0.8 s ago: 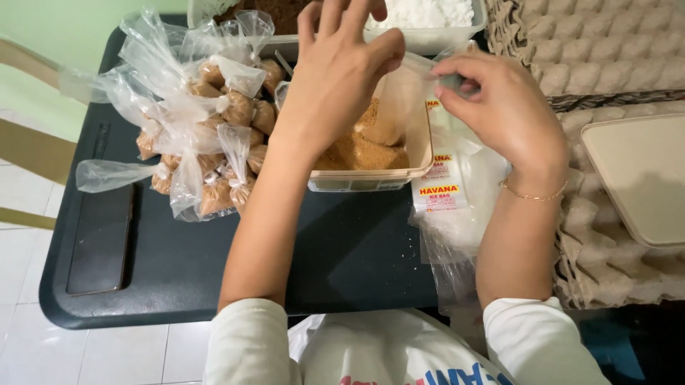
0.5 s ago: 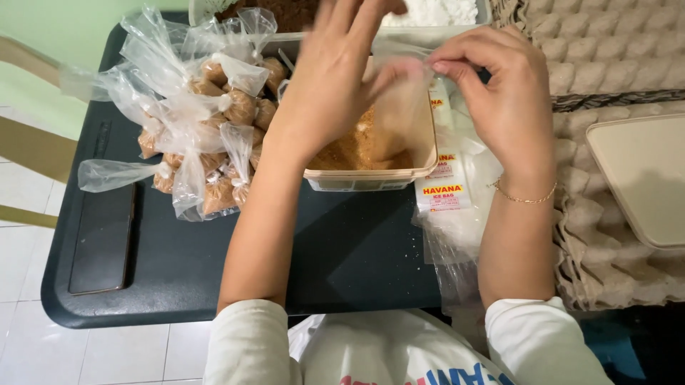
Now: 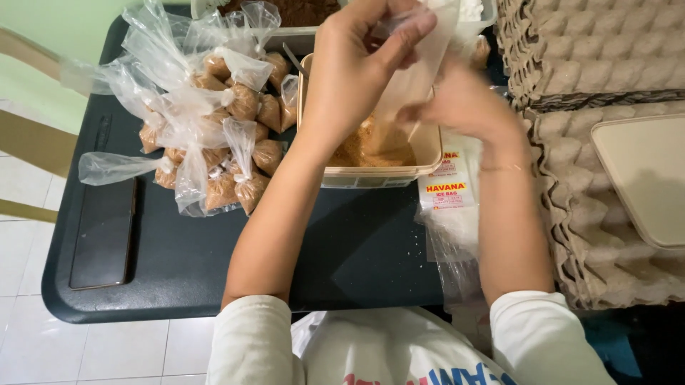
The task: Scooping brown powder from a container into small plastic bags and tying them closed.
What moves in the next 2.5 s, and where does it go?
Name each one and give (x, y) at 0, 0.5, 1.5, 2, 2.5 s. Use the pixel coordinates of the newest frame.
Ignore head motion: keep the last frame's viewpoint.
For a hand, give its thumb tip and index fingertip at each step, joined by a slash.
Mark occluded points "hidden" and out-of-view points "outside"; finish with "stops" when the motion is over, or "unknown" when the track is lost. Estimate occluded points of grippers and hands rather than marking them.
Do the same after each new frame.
small clear plastic bag of brown powder: (398, 102) (402, 114) (430, 87) (442, 86) (425, 53)
left hand: (428, 24)/(421, 35) outside (392, 71)/(379, 80) (421, 79)/(423, 91) (451, 83)/(432, 44)
right hand: (391, 123)/(397, 69) (390, 122)/(387, 141) (424, 72)/(427, 71) (466, 46)/(462, 45) (437, 35)/(438, 11)

